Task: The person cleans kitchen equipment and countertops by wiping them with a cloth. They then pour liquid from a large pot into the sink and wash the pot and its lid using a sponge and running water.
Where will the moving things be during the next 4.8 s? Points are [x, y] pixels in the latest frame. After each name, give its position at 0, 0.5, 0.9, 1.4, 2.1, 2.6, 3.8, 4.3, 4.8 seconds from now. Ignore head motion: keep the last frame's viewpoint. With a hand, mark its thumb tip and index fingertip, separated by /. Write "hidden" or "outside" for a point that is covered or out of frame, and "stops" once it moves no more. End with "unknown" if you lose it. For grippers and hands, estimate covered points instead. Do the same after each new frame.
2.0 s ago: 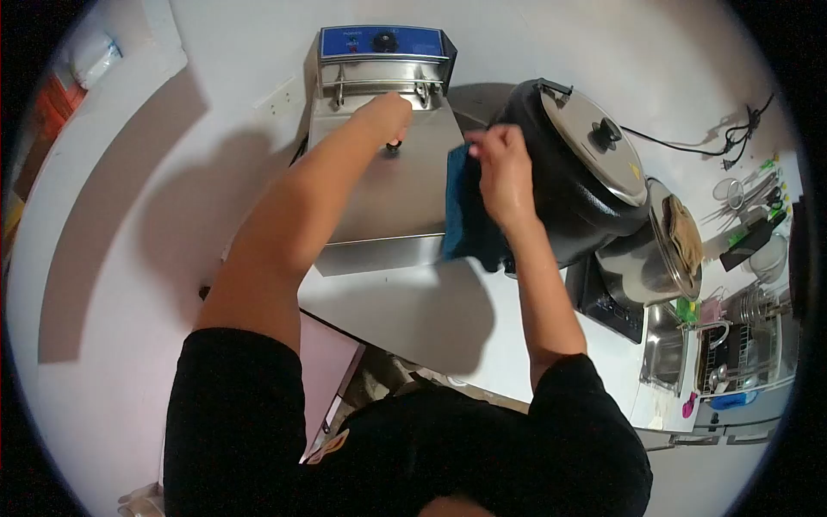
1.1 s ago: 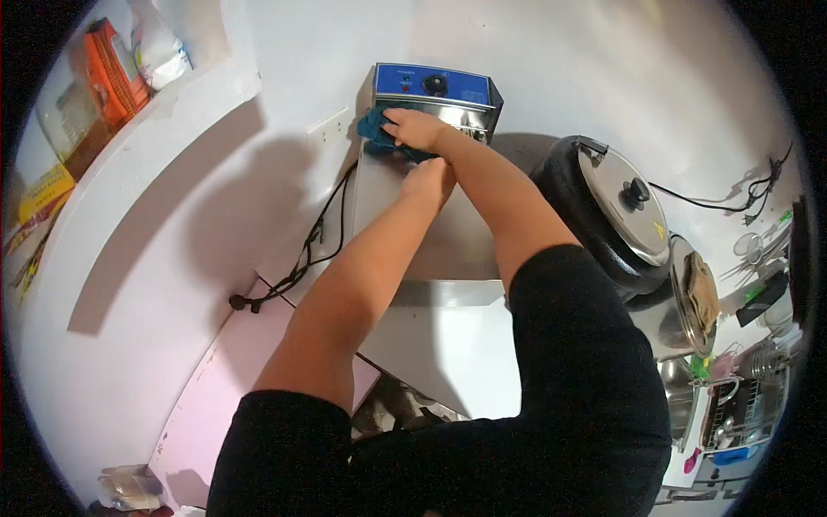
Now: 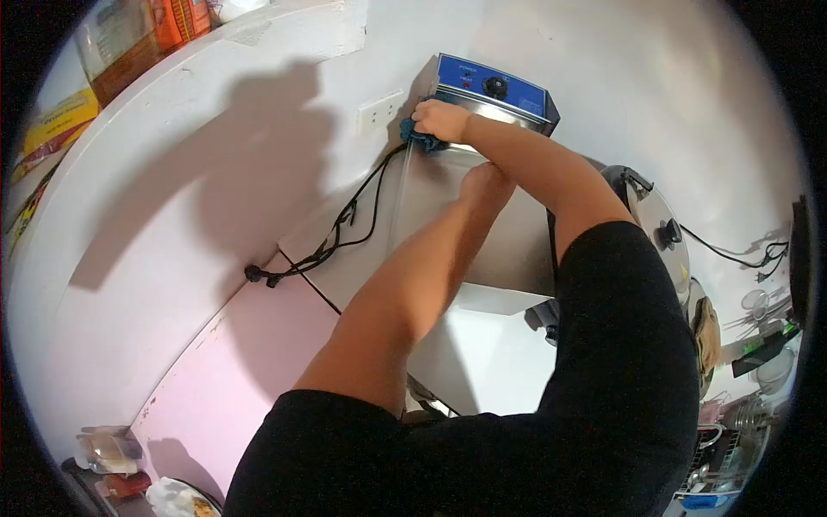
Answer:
teal cleaning cloth: [419, 134] [461, 70] [459, 85] [496, 36] [529, 85] [540, 106] [446, 119] [511, 150] [504, 149]
right hand: [424, 131]/[424, 131] [453, 55]/[450, 52] [451, 84]/[453, 82] [500, 33]/[494, 26] [541, 68]/[539, 55] [542, 95]/[531, 96] [454, 129]/[443, 108] [497, 122]/[498, 119] [492, 124]/[496, 125]

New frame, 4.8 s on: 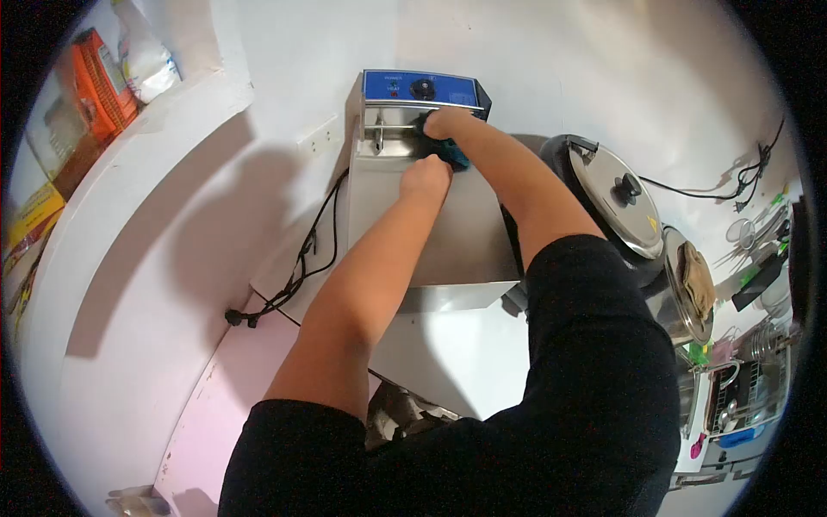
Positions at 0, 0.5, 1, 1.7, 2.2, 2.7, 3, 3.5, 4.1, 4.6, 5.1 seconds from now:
teal cleaning cloth: [445, 147] [419, 131] [388, 147] [353, 159] [388, 152] [462, 192] [462, 156] [462, 245] [348, 234] [343, 196] [361, 326]
left hand: [444, 169]/[437, 176] [435, 177]/[436, 174] [444, 171]/[441, 177] [448, 172]/[445, 167] [437, 179]/[437, 179] [432, 187]/[432, 186] [435, 188]/[432, 185] [435, 179]/[432, 179] [452, 194]/[455, 185] [224, 376]/[226, 371] [233, 385]/[236, 378]
right hand: [428, 126]/[433, 126] [424, 120]/[419, 115] [401, 170]/[397, 161] [354, 179]/[362, 162] [390, 157]/[388, 146] [457, 194]/[459, 193] [451, 170]/[458, 158] [463, 267]/[463, 246] [355, 240]/[349, 227] [334, 183]/[337, 181] [377, 337]/[378, 334]

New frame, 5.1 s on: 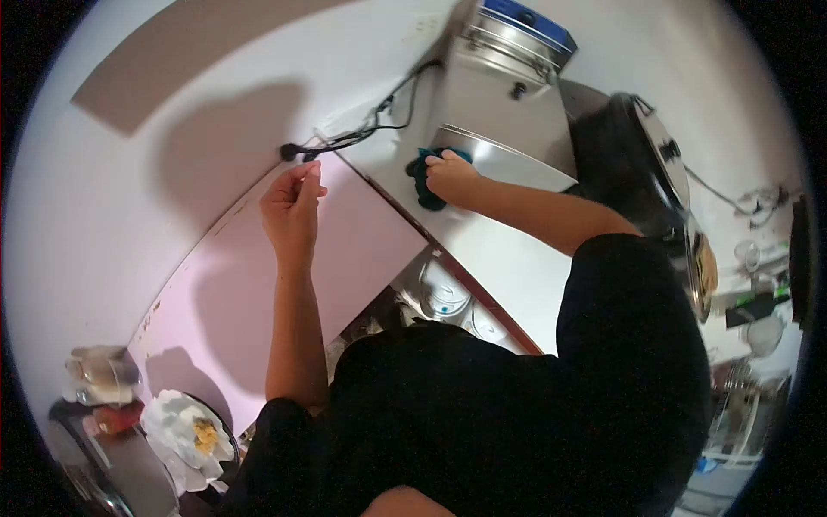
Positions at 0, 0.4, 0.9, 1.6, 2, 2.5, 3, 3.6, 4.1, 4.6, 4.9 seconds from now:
teal cleaning cloth: [433, 177] [530, 197] [389, 189] [417, 92] [380, 109] [393, 141] [538, 293] [557, 260] [539, 287] [264, 222] [158, 355]
black fryer power cord: [368, 128] [368, 128] [371, 129] [370, 52] [359, 72] [375, 87] [399, 107] [376, 125] stops
black plate with paper and fried food: [190, 439] [190, 439] [190, 439] [190, 439] [190, 439] [190, 439] [190, 439] [190, 439] [190, 439] [197, 436] [202, 476]
left hand: [314, 169]/[316, 166] [289, 212]/[292, 210] [356, 148]/[350, 133] [354, 38]/[336, 40] [329, 66]/[315, 68] [360, 76]/[346, 74] [385, 98]/[374, 97] [335, 147]/[328, 119] [184, 413]/[192, 408] [232, 481]/[222, 466] [235, 509]/[223, 498]
right hand: [446, 190]/[446, 189] [538, 212]/[533, 198] [371, 207]/[373, 175] [395, 78]/[416, 71] [355, 107]/[370, 95] [381, 137]/[401, 122] [539, 295]/[542, 282] [533, 255]/[533, 243] [563, 272]/[564, 256] [246, 233]/[244, 208] [160, 384]/[147, 366]

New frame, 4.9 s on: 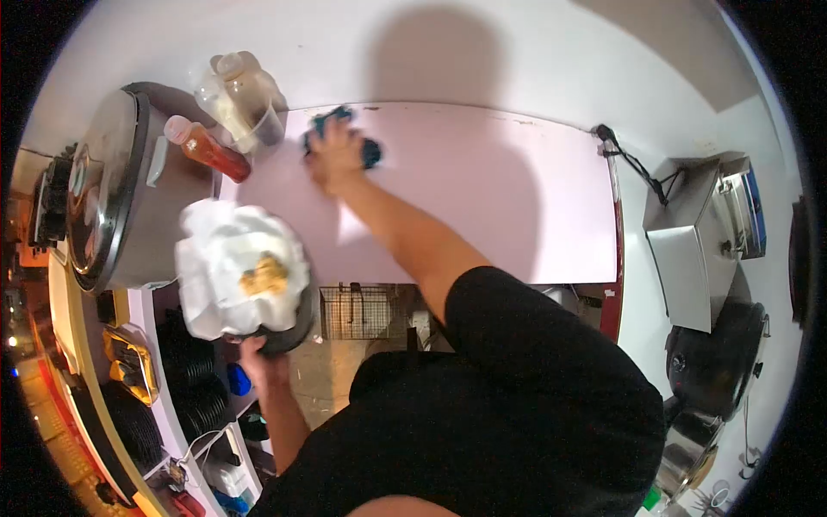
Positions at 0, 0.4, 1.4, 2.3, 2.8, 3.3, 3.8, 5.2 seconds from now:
teal cleaning cloth: [344, 140] [514, 165] [336, 138] [283, 171] [301, 170] [587, 179] [436, 129] [530, 242]
black plate with paper and fried food: [249, 277] [174, 359] [257, 392] [258, 399] [256, 363] [261, 242] [263, 211] [262, 213]
left hand: [257, 339]/[252, 317] [202, 412]/[200, 395] [283, 434]/[278, 424] [291, 439]/[278, 421] [283, 412]/[275, 400] [259, 301]/[260, 286] [256, 280]/[259, 262] [252, 283]/[268, 270]
right hand: [314, 163]/[318, 136] [499, 179]/[500, 167] [332, 159]/[322, 145] [259, 180]/[255, 171] [281, 195]/[267, 179] [573, 165]/[587, 155] [405, 136]/[407, 117] [503, 252]/[516, 223]

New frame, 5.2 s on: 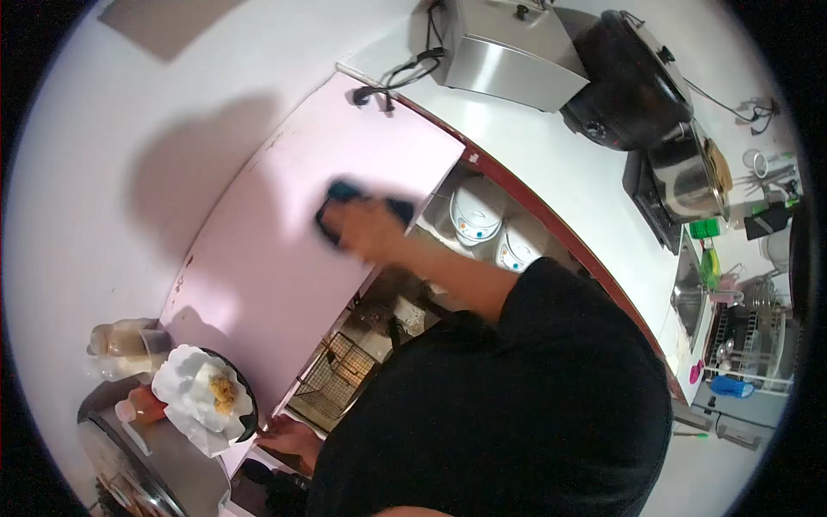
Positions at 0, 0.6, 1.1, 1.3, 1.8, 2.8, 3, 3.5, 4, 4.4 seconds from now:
teal cleaning cloth: [358, 213] [474, 187] [378, 255] [367, 297] [496, 126] [612, 175] [628, 235] [678, 237] [678, 266] [694, 303]
left hand: [253, 439]/[253, 421] [261, 409]/[267, 405] [304, 403]/[309, 400] [358, 390]/[361, 389] [448, 318]/[450, 321] [548, 222]/[548, 228] [539, 237]/[538, 241] [626, 270]/[620, 273] [644, 296]/[640, 296] [643, 302]/[640, 303]
right hand: [350, 243]/[332, 216] [494, 179]/[495, 174] [391, 243]/[389, 248] [381, 265]/[376, 266] [475, 120]/[478, 101] [614, 157]/[625, 156] [620, 229]/[627, 212] [672, 232]/[674, 219] [680, 256]/[686, 258] [695, 302]/[697, 296]

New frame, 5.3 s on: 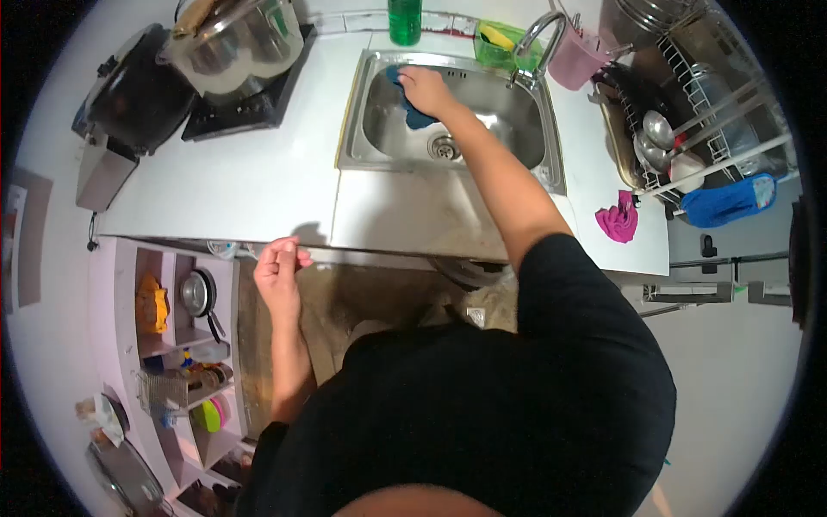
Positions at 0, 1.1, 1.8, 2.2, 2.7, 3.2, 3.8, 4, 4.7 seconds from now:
teal cleaning cloth: [411, 98] [527, 221] [550, 158] [576, 175] [600, 165] [497, 128] [568, 122] [568, 122] hidden
tan oven mitt: [195, 14] [195, 14] [195, 14] [195, 14] [195, 14] [195, 14] [195, 14] [195, 14] outside
left hand: [288, 243]/[294, 239] [418, 246]/[405, 225] [367, 257]/[357, 237] [349, 234]/[352, 227] [292, 305]/[296, 302] [295, 305]/[301, 305] [129, 111]/[133, 104] [126, 82]/[132, 75] [92, 200]/[98, 195]
right hand: [401, 82]/[396, 78] [508, 251]/[503, 223] [551, 145]/[555, 152] [558, 162]/[563, 146] [582, 148]/[602, 145] [504, 120]/[492, 110] [422, 39]/[423, 39] outside outside

